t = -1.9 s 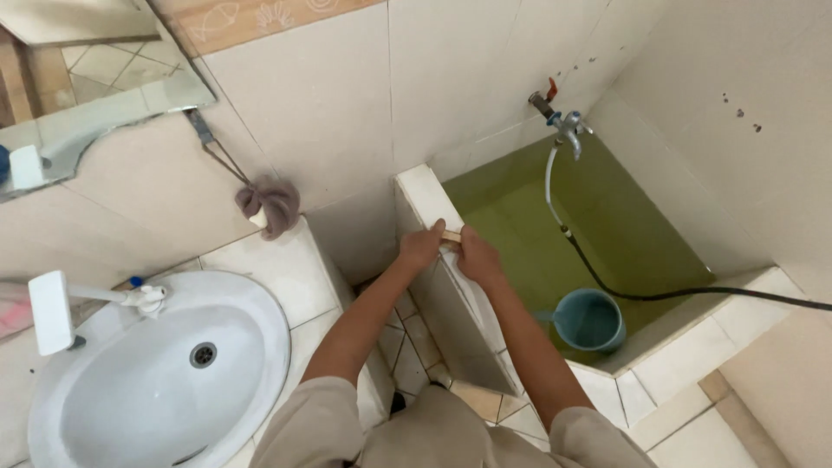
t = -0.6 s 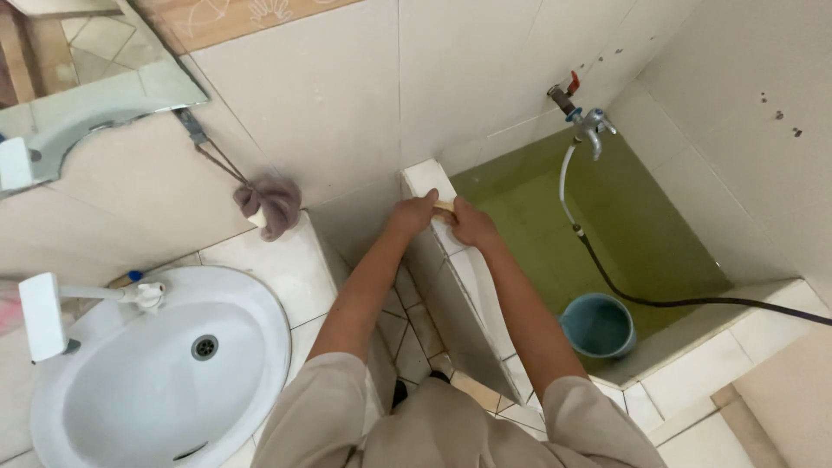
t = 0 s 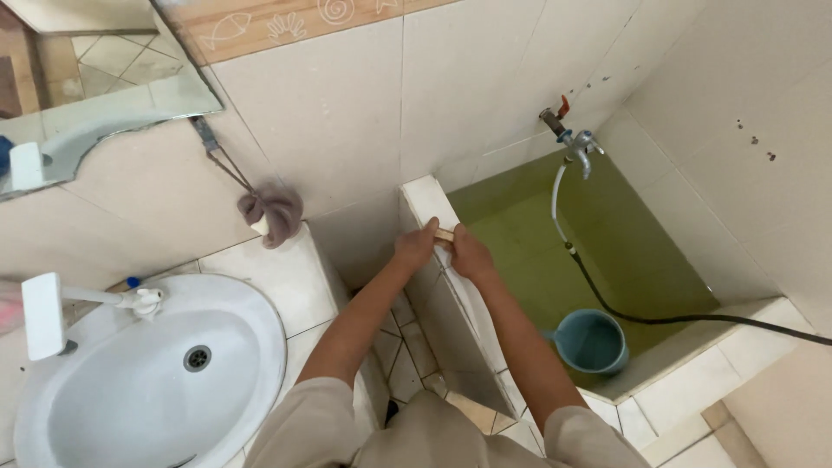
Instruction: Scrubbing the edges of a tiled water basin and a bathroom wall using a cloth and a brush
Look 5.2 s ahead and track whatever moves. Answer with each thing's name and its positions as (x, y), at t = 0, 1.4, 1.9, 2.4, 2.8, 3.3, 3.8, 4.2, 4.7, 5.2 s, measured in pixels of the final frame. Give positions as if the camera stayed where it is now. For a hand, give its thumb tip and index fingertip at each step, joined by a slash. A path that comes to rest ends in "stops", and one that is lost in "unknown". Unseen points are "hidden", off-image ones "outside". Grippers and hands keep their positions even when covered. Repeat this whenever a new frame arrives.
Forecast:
small wooden scrub brush with yellow bristles: (445, 237) (462, 264) (463, 292) (466, 295) (485, 324) (500, 351) (521, 389) (529, 411) (543, 438) (555, 431)
left hand: (444, 210)/(439, 247) (456, 252)/(452, 260) (462, 266)/(453, 282) (460, 285)/(460, 281) (472, 322)/(478, 315) (489, 350)/(493, 339) (517, 390)/(511, 384) (517, 408)/(524, 391) (524, 433)/(536, 418) (541, 426)/(548, 415)
right hand: (455, 249)/(456, 239) (467, 280)/(472, 269) (469, 302)/(475, 291) (472, 307)/(479, 298) (489, 342)/(496, 334) (502, 370)/(511, 360) (521, 411)/(528, 394) (531, 436)/(543, 415) outside/(557, 450) (556, 456)/(566, 438)

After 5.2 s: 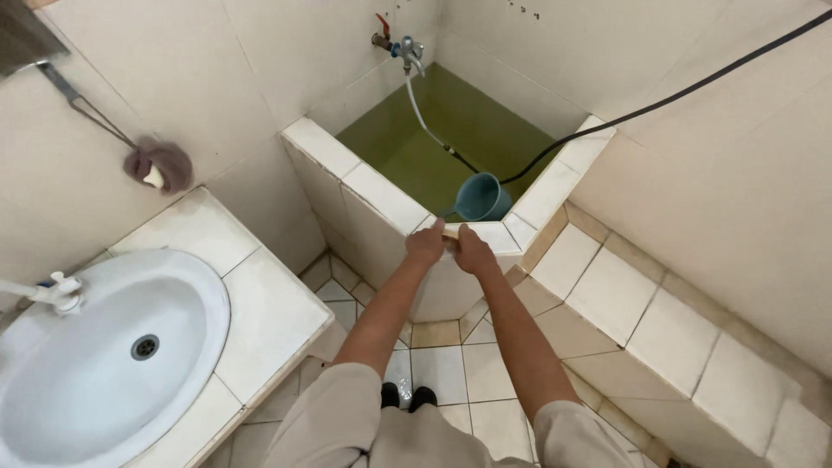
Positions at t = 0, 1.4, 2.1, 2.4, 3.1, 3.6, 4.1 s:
small wooden scrub brush with yellow bristles: (450, 237) (449, 220) (464, 226) (462, 227) (454, 219) (469, 226) (482, 240)
left hand: (439, 238)/(443, 231) (441, 226)/(442, 214) (455, 233)/(456, 222) (450, 232)/(452, 220) (444, 224)/(447, 214) (456, 226)/(463, 217) (474, 241)/(480, 230)
right hand: (456, 252)/(459, 238) (454, 234)/(458, 225) (464, 234)/(472, 230) (463, 234)/(472, 230) (455, 231)/(463, 226) (469, 238)/(477, 232) (479, 254)/(487, 247)

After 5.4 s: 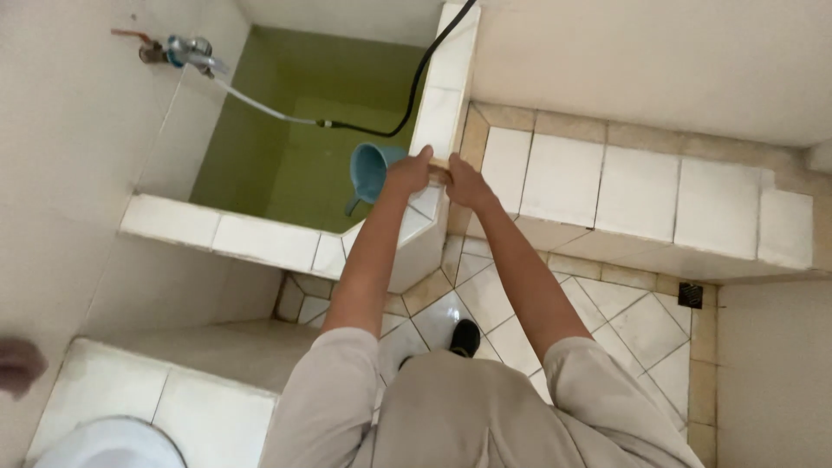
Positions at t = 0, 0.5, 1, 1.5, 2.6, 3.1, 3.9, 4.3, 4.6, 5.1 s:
small wooden scrub brush with yellow bristles: (439, 168) (439, 165) (442, 156) (443, 145) (444, 121) (442, 109) (437, 82) (442, 67) (442, 51) (443, 64)
left hand: (425, 172)/(431, 153) (428, 165)/(432, 156) (433, 153)/(434, 147) (437, 144)/(435, 139) (437, 124)/(432, 118) (435, 107)/(433, 104) (434, 76)/(429, 68) (437, 65)/(436, 56) (439, 51)/(439, 42) (439, 59)/(436, 58)
right hand: (444, 183)/(448, 172) (444, 179)/(449, 167) (445, 171)/(453, 144) (450, 163)/(454, 152) (445, 131)/(453, 121) (448, 124)/(451, 109) (450, 97)/(450, 81) (453, 83)/(454, 69) (453, 70)/(455, 54) (453, 79)/(454, 68)

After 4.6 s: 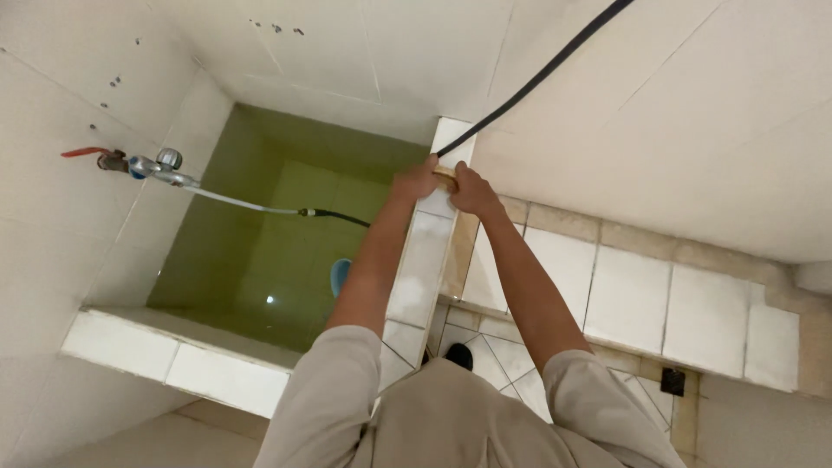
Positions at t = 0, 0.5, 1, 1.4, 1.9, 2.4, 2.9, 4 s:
small wooden scrub brush with yellow bristles: (445, 175) (444, 193) (436, 216) (432, 220) (430, 239) (431, 272) (428, 264) (472, 311)
left hand: (441, 178)/(442, 164) (441, 192)/(437, 185) (428, 220)/(425, 210) (425, 228)/(425, 208) (427, 246)/(424, 229) (425, 272)/(420, 258) (421, 267)/(418, 253) (457, 321)/(459, 302)
right hand: (455, 197)/(457, 180) (453, 209)/(456, 195) (444, 229)/(447, 217) (440, 235)/(444, 225) (441, 258)/(442, 244) (446, 287)/(443, 273) (442, 283)/(441, 265) (477, 324)/(486, 310)

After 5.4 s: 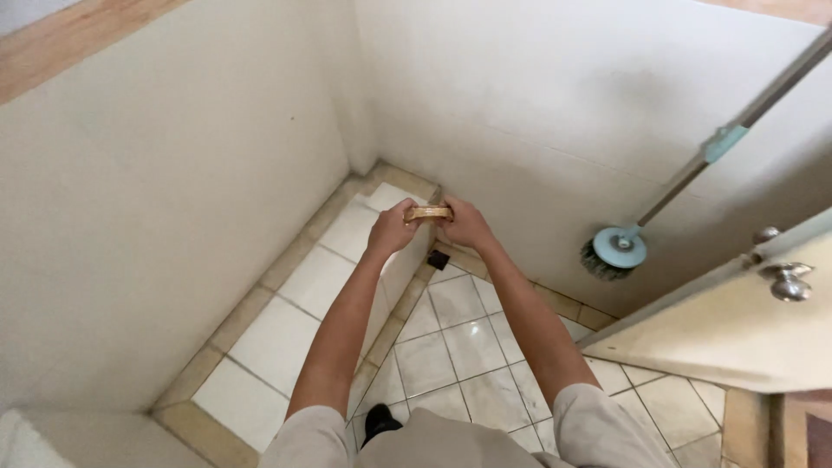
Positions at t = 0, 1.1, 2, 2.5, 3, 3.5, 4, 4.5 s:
small wooden scrub brush with yellow bristles: (429, 213) (572, 76) (605, 15) (592, 27) (583, 26) (571, 24) (589, 31) (570, 31)
left hand: (423, 221)/(420, 212) (556, 84)/(559, 67) (585, 22)/(596, 10) (572, 36)/(583, 20) (567, 32)/(572, 23) (554, 27)/(560, 18) (565, 37)/(576, 25) (552, 41)/(562, 27)
right hand: (433, 225)/(441, 216) (577, 86)/(582, 77) (618, 25)/(617, 23) (606, 37)/(607, 32) (597, 43)/(596, 38) (587, 35)/(589, 24) (602, 46)/(602, 36) (585, 41)/(588, 33)

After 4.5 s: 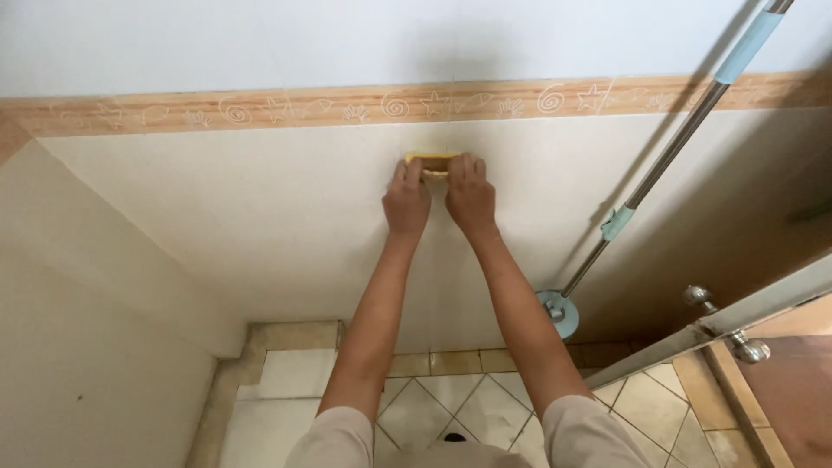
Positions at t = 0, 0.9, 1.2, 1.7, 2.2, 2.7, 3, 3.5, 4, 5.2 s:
small wooden scrub brush with yellow bristles: (434, 164) (471, 173) (459, 179) (451, 183) (462, 192) (464, 202) (460, 194) (454, 214) (455, 224) (450, 212)
left hand: (417, 177)/(422, 161) (448, 187)/(457, 176) (439, 192)/(445, 181) (431, 197)/(435, 184) (440, 198)/(450, 190) (446, 199)/(466, 192) (445, 194)/(464, 189) (438, 220)/(458, 210) (432, 223)/(455, 218) (428, 223)/(447, 214)
right hand: (458, 172)/(457, 162) (493, 187)/(492, 180) (481, 191)/(479, 183) (476, 189)/(473, 180) (479, 201)/(480, 188) (469, 220)/(469, 214) (463, 213)/(465, 210) (461, 233)/(461, 229) (463, 240)/(461, 235) (462, 232)/(460, 226)

